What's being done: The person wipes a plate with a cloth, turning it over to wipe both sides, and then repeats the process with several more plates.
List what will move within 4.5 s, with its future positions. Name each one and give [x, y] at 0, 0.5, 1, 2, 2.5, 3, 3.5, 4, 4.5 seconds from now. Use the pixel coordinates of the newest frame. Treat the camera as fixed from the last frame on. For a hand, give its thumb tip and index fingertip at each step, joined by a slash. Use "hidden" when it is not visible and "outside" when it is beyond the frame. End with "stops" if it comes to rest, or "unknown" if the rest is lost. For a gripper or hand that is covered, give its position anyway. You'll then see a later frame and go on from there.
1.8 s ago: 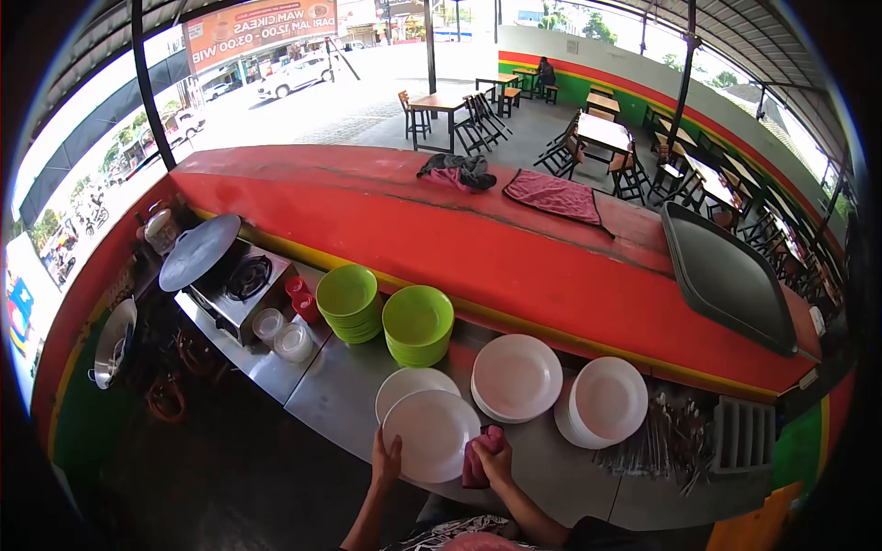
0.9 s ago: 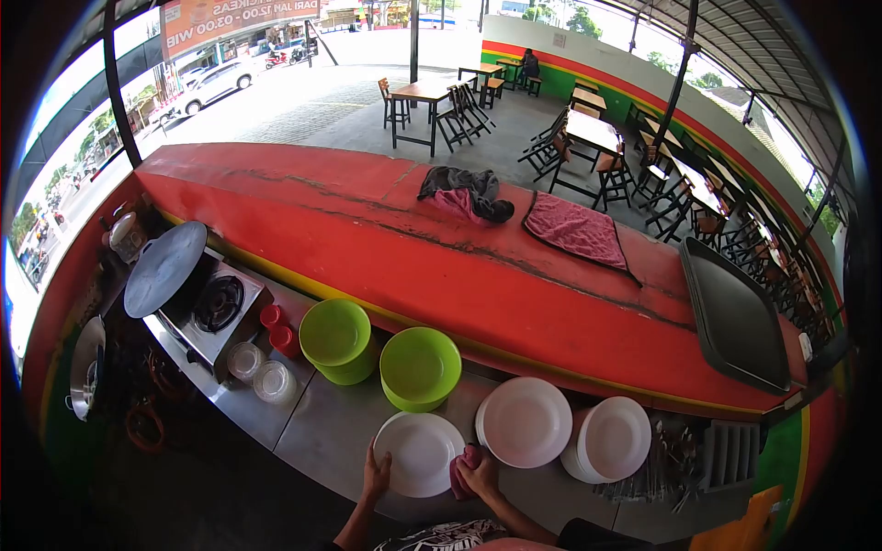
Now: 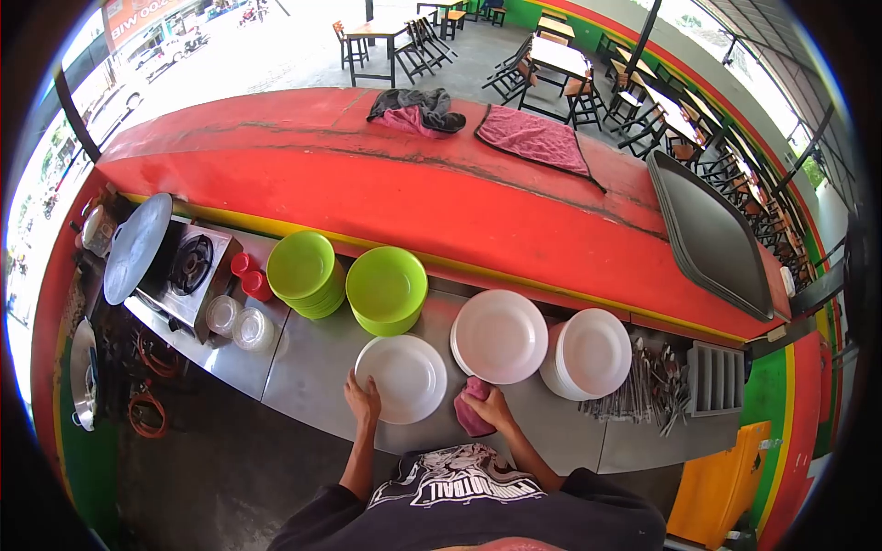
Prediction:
white plate: [500, 336] [500, 336] [496, 336] [545, 421] [585, 466] [602, 473] [588, 480] [587, 469] [619, 485]
maroon wiping cloth: [474, 406] [498, 406] [501, 406] [543, 409] [598, 445] [589, 475] [602, 451] [583, 461] [610, 480]
left hand: [369, 379]/[350, 369] [472, 350]/[442, 341] [474, 350]/[458, 332] [527, 427]/[520, 409] [576, 475]/[571, 461] [588, 473]/[581, 458] [579, 477]/[571, 466] [561, 474]/[555, 475] [590, 474]/[583, 471]
right hand: [462, 395]/[471, 383] [512, 382]/[505, 381] [518, 382]/[510, 379] [525, 425]/[548, 392] [585, 459]/[605, 435] [577, 497]/[585, 465] [600, 450]/[623, 423] [574, 483]/[591, 459] [593, 497]/[619, 469]

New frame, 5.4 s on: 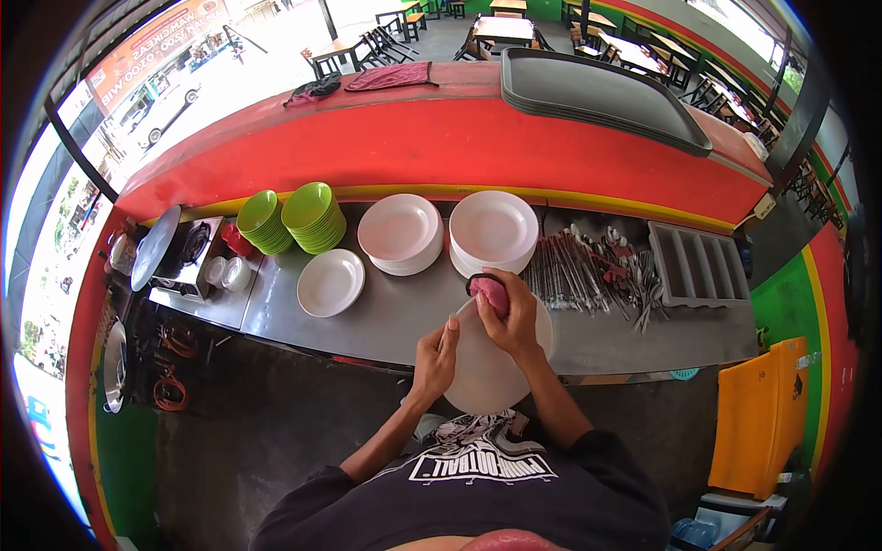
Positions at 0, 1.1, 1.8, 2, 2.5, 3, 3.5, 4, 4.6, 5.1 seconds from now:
white plate: [493, 353] [468, 343] [433, 314] [428, 319] [429, 330] [427, 318] [492, 330] [471, 313] [451, 364] [468, 329]
maroon wiping cloth: [489, 293] [493, 274] [410, 286] [450, 277] [463, 272] [517, 298] [534, 314] [512, 324] [491, 323] [519, 324]
left hand: [453, 320]/[459, 343] [464, 359]/[441, 315] [422, 369]/[410, 348] [432, 371]/[394, 337] [405, 339]/[402, 312] [355, 322]/[371, 308] [420, 330]/[435, 318] [436, 316]/[439, 329] [462, 332]/[450, 345] [433, 327]/[438, 338]
right hand: [481, 295]/[490, 271] [490, 266]/[488, 263] [443, 264]/[430, 259] [457, 250]/[445, 253] [459, 256]/[460, 248] [534, 277]/[518, 285] [569, 290]/[540, 294] [525, 281]/[510, 280] [471, 320]/[480, 312] [533, 281]/[521, 285]

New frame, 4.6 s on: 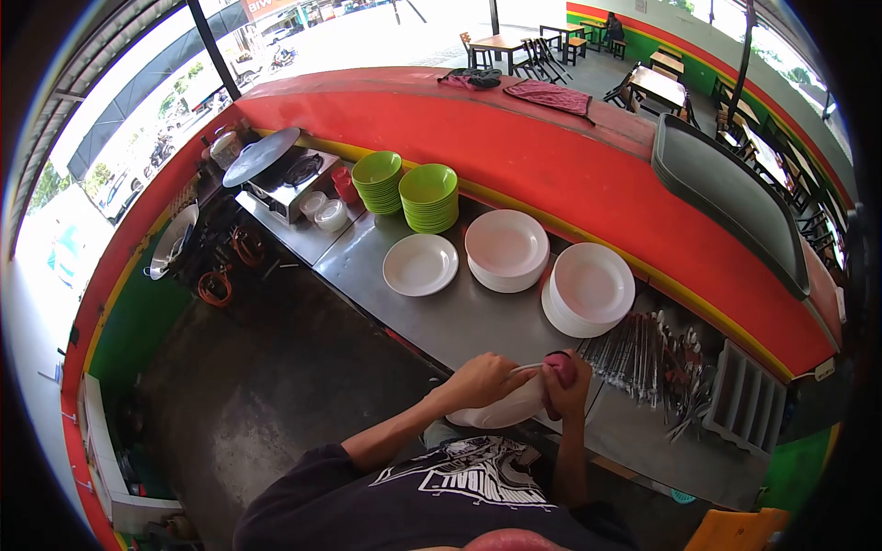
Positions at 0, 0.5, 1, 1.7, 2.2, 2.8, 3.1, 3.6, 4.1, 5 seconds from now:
white plate: [504, 397] [536, 373] [492, 391] [508, 373] [515, 356] [510, 325] [510, 357] [520, 334] [531, 363] [426, 296]
maroon wiping cloth: [558, 376] [579, 386] [547, 372] [548, 355] [552, 353] [514, 345] [518, 343] [541, 381] [563, 381] [450, 299]
left hand: [531, 374]/[512, 379] [508, 358]/[505, 368] [508, 357]/[497, 366] [499, 334]/[495, 350] [493, 319]/[487, 348] [479, 306]/[495, 330] [502, 329]/[503, 351] [474, 306]/[472, 339] [453, 331]/[473, 350] [386, 267]/[385, 285]
right hand: [543, 366]/[553, 362] [610, 353]/[598, 352] [544, 352]/[545, 358] [550, 340]/[554, 328] [553, 344]/[559, 322] [493, 363]/[518, 330] [499, 358]/[517, 321] [552, 364]/[569, 334] [596, 356]/[589, 348] [449, 278]/[452, 283]

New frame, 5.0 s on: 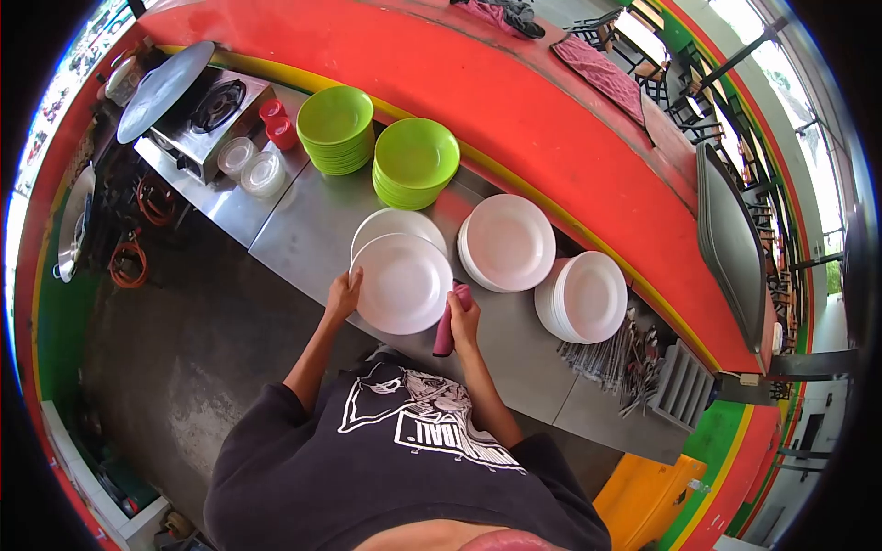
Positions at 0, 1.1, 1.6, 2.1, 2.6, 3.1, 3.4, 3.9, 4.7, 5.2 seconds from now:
white plate: [401, 284] [398, 263] stops
white plate: [510, 241] [510, 241] [510, 241] [512, 240] [499, 236] [480, 247] [477, 303] [501, 309] [558, 365] [549, 354]
maroon wiping cloth: [452, 317] [441, 303] [453, 302] [475, 310] [498, 326] [493, 294] [477, 287] [491, 337] [585, 373] [551, 375]
left hand: [360, 267]/[356, 282] [362, 245]/[352, 237] [381, 229]/[369, 221] [502, 236]/[471, 207] [473, 223]/[470, 206] [443, 222]/[449, 214] [447, 266]/[453, 263] [470, 291]/[471, 281] [563, 355]/[559, 338] [545, 344]/[538, 332]
right hand: [451, 292]/[450, 293] [436, 277]/[439, 281] [461, 279]/[457, 283] [494, 285]/[487, 289] [528, 316]/[515, 311] [494, 297]/[519, 277] [469, 279]/[501, 253] [475, 344]/[508, 309] [585, 364]/[613, 346] [542, 385]/[560, 357]

